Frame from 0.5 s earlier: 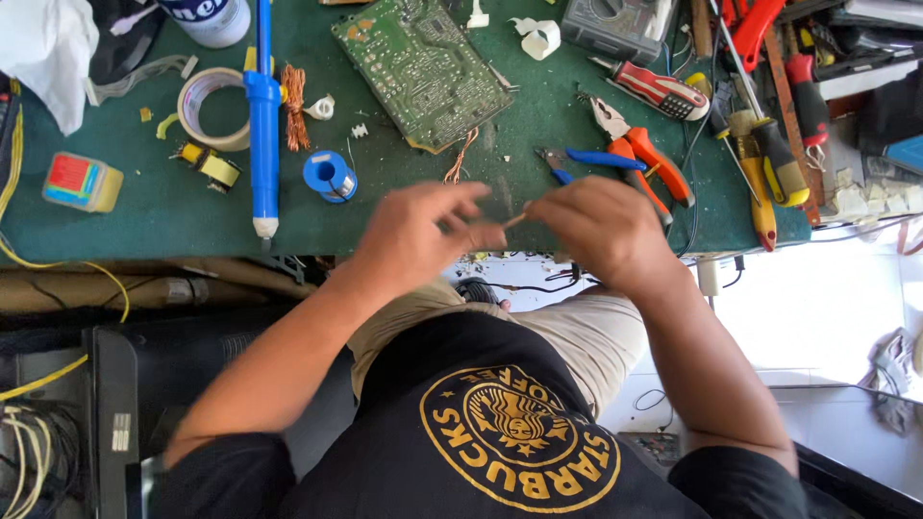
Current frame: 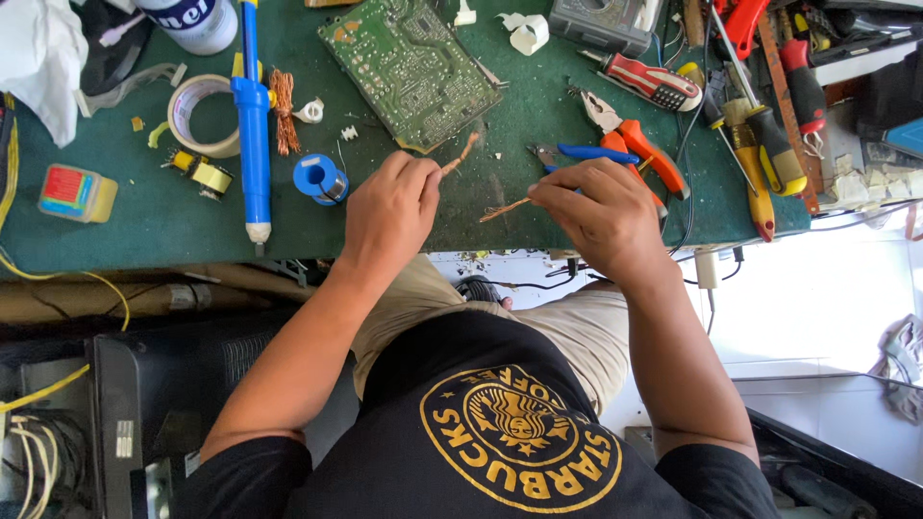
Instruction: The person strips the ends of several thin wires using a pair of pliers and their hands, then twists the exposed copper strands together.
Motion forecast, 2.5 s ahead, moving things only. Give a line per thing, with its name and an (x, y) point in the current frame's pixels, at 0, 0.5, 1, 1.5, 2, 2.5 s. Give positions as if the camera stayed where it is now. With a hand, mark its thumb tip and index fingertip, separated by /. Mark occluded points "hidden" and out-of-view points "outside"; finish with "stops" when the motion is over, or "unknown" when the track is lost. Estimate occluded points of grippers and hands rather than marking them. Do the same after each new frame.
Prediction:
twisted copper wire strands: (459, 156) (466, 231) (476, 223) (502, 220) (496, 205) (504, 216)
left hand: (436, 179)/(434, 180) (457, 224)/(466, 224) (491, 237)/(493, 210) (489, 226)/(494, 216) (474, 213)/(479, 214) (476, 227)/(485, 225)
right hand: (541, 190)/(532, 195) (524, 205)/(505, 208) (528, 211)/(515, 210) (534, 218)/(517, 218) (557, 215)/(542, 215) (511, 273)/(507, 270)

